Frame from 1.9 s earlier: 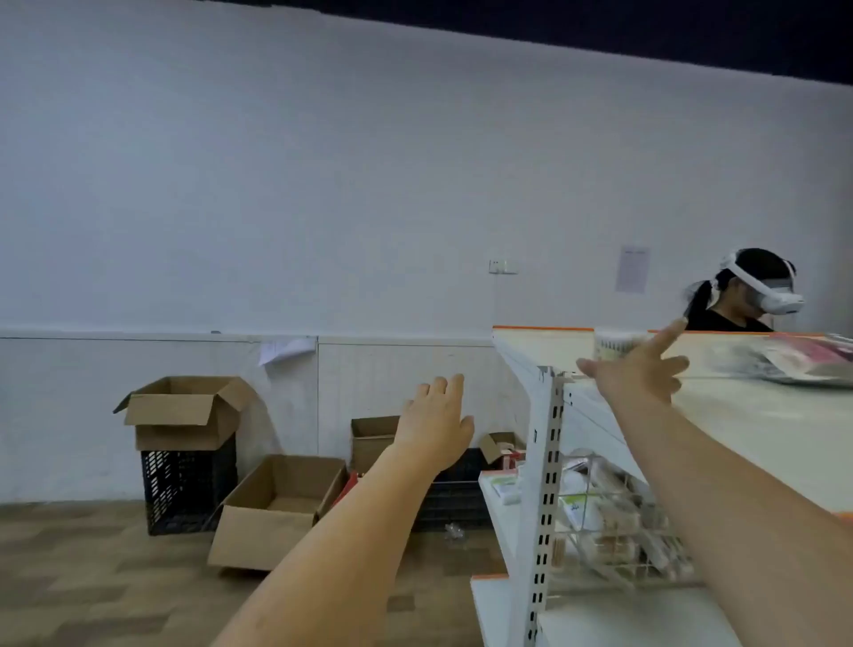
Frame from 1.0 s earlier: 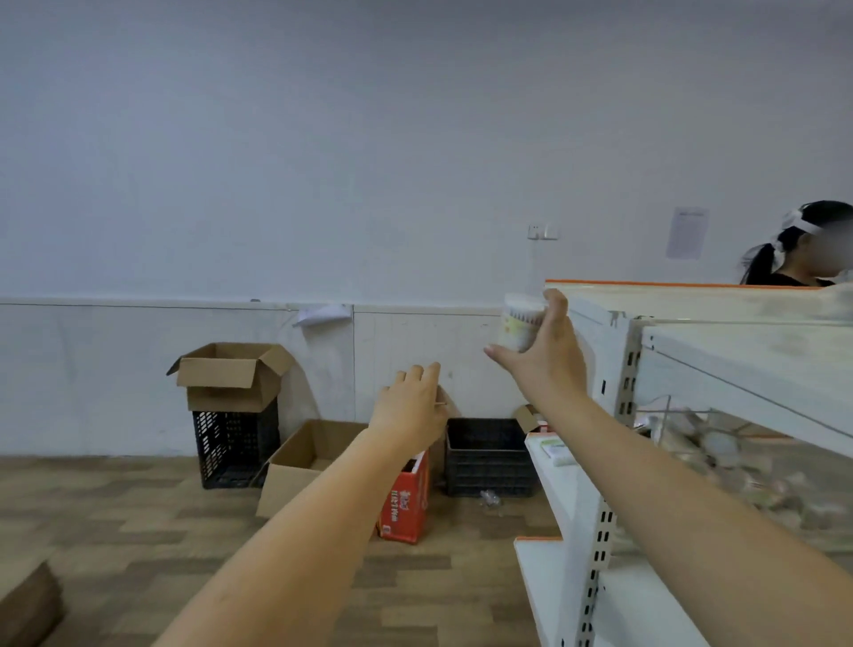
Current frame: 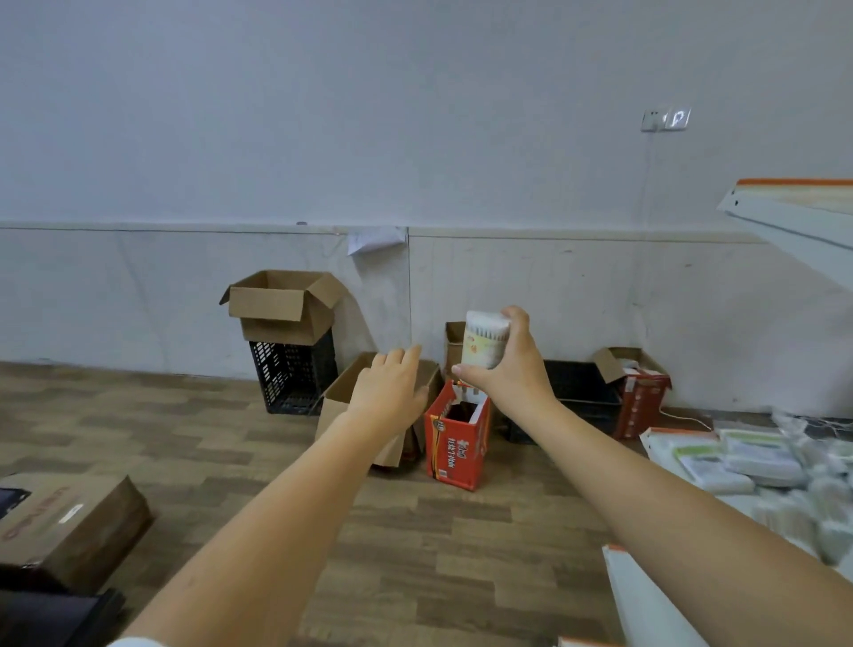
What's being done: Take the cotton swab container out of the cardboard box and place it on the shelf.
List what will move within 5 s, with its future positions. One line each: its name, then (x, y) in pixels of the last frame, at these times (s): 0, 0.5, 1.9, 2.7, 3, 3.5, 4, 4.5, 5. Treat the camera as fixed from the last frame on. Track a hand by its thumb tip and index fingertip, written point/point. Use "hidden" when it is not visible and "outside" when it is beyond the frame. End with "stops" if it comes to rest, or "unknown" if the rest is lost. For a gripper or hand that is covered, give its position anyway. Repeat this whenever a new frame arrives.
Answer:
round cotton swab container with yellow-marked label: (484, 341) (471, 308) (597, 272) (752, 298) (827, 311) outside outside outside outside
left hand: (428, 378)/(417, 334) (425, 339)/(421, 312) (569, 284)/(579, 276) (721, 306)/(739, 298) (788, 317)/(810, 311) outside outside outside outside
right hand: (453, 363)/(499, 303) (448, 320)/(482, 285) (580, 276)/(614, 263) (730, 299)/(780, 290) (801, 311)/outside outside outside outside outside

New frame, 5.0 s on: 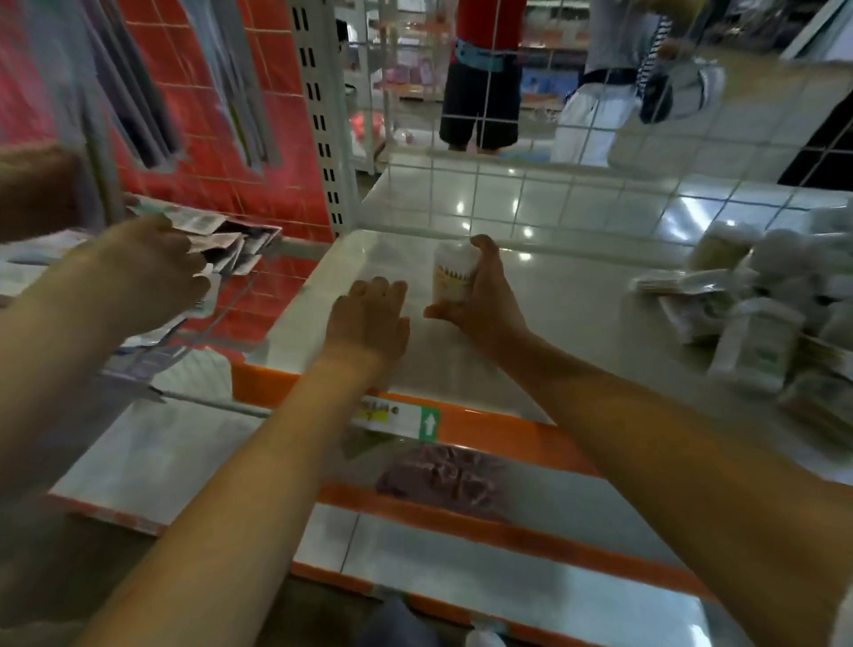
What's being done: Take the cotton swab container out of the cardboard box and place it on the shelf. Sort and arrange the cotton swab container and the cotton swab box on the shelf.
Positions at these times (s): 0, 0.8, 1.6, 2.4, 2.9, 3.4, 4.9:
round cotton swab container with yellow-marked label: (454, 275) (408, 253) (385, 227) (372, 213) stops
left hand: (408, 309)/(400, 270) (377, 279)/(370, 255) (371, 264)/(370, 263) (363, 250)/(360, 247) (363, 258)/(361, 251) (362, 257)/(360, 258) (651, 319)/(628, 288)
right hand: (420, 313)/(464, 244) (396, 280)/(422, 218) (369, 252)/(399, 196) (363, 242)/(386, 186) (349, 238)/(390, 171) (353, 236)/(401, 187) (670, 327)/(664, 270)

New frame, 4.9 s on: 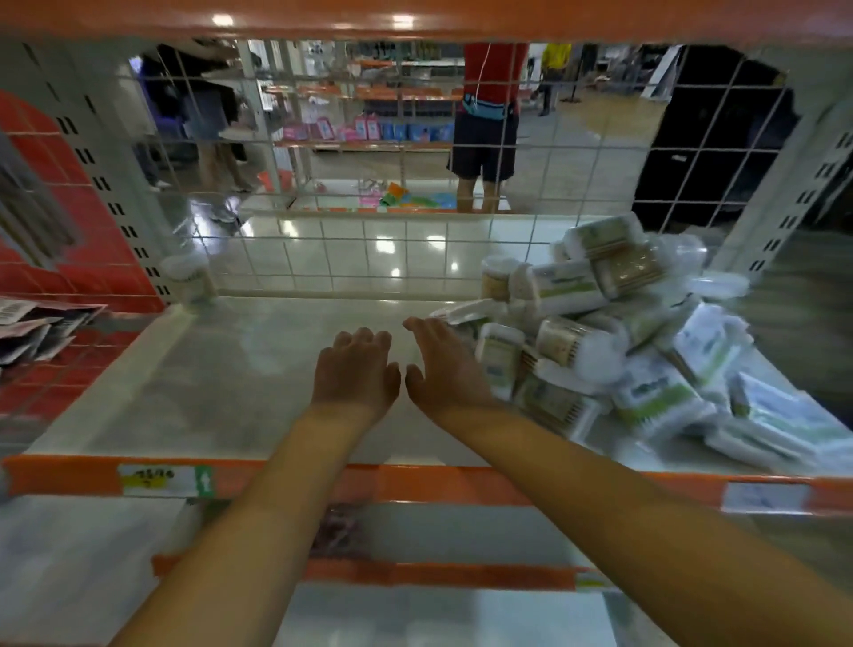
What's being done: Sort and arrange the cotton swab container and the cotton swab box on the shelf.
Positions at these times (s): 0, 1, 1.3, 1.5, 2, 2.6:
round clear cotton swab container: (580, 350) (580, 350) (596, 342) (599, 330) (512, 315) (344, 318)
left hand: (397, 354)/(386, 329) (550, 341)/(550, 310) (543, 343)/(539, 309) (538, 348)/(529, 305) (517, 344)/(500, 278) (362, 337)/(342, 288)
right hand: (409, 360)/(401, 312) (572, 398)/(588, 329) (580, 358)/(603, 287) (580, 337)/(624, 263) (515, 320)/(552, 234) (355, 293)/(363, 258)

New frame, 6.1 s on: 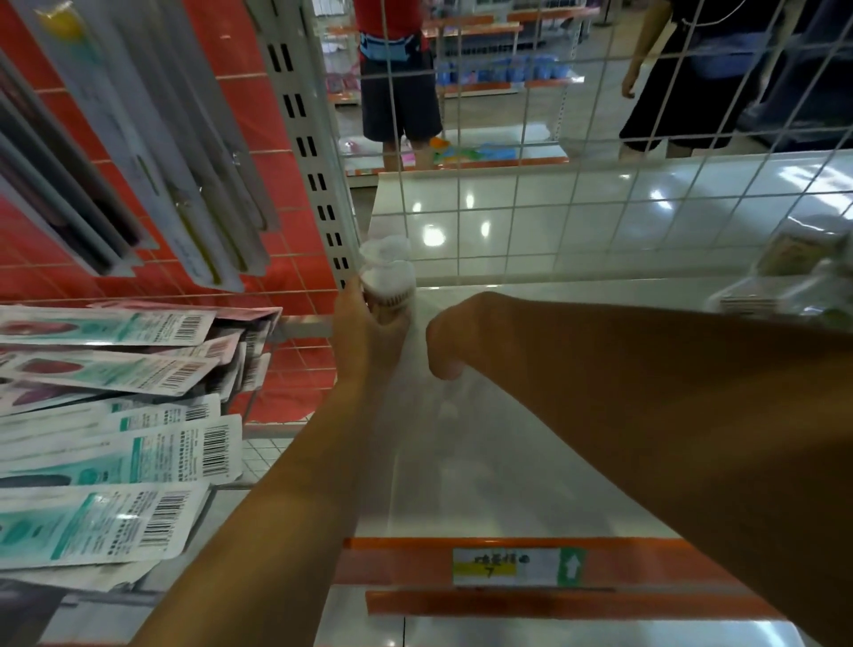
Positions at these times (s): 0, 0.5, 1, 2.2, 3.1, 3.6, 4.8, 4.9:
left hand: (412, 300)/(380, 273) (406, 291)/(387, 271) (496, 338)/(478, 289) outside outside outside outside outside
right hand: (442, 365)/(444, 363) (449, 357)/(448, 352) (564, 334)/(545, 309) outside outside outside outside outside

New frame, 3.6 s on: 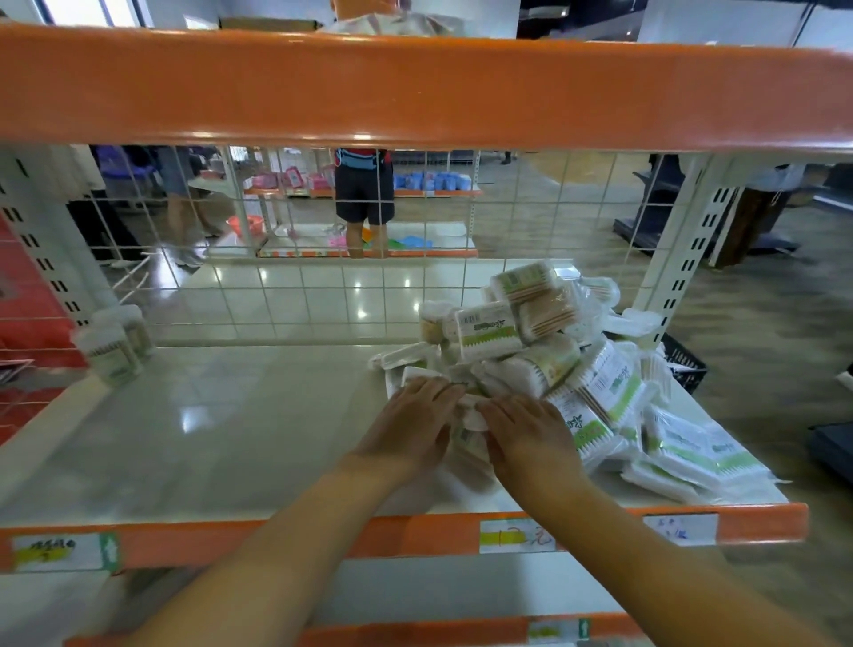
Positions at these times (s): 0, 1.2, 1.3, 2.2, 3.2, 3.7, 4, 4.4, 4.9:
flat green-label pack of wooden cotton swabs: (472, 412) (487, 433) (490, 432) (450, 385) (325, 363) (293, 347) (303, 333) (327, 331) (331, 328)
left hand: (446, 419)/(460, 381) (464, 441)/(482, 420) (469, 441)/(480, 421) (448, 405)/(451, 379) (332, 387)/(321, 359) (268, 401)/(280, 383) (273, 386)/(284, 376) (268, 399)/(281, 397) (272, 398)/(290, 405)
right hand: (496, 428)/(484, 417) (542, 436)/(517, 414) (542, 429)/(521, 410) (488, 421)/(463, 392) (303, 359)/(327, 356) (308, 333)/(304, 326) (327, 326)/(315, 320) (352, 330)/(341, 321) (355, 327)/(348, 323)

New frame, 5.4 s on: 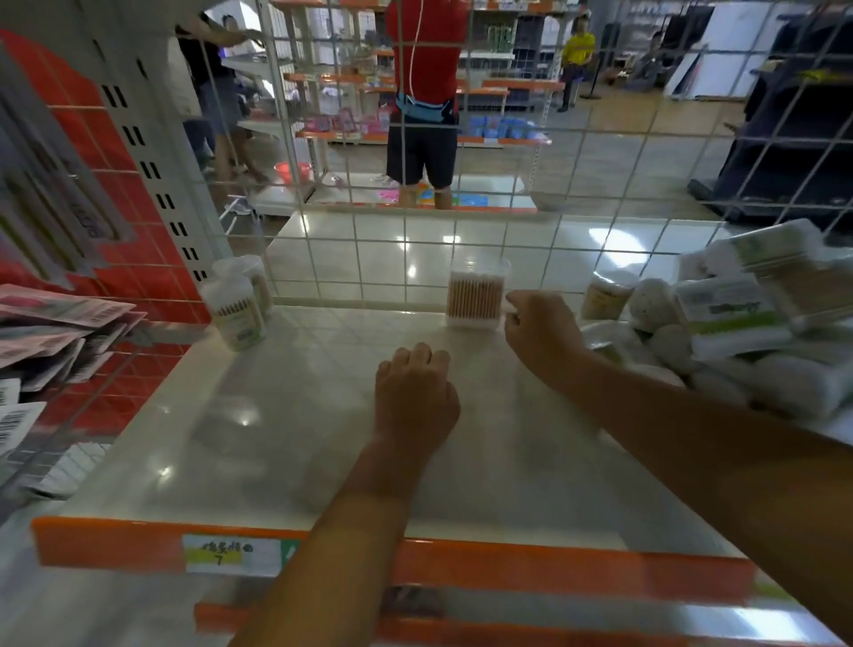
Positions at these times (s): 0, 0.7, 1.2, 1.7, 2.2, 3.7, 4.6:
flat green-label cotton swab pack with barcode: outside outside outside outside outside outside (847, 486)
left hand: (442, 385)/(440, 390) (635, 404)/(638, 368) outside/(838, 406) outside outside outside outside
right hand: (517, 307)/(510, 318) (678, 486)/(660, 450) outside outside outside outside outside

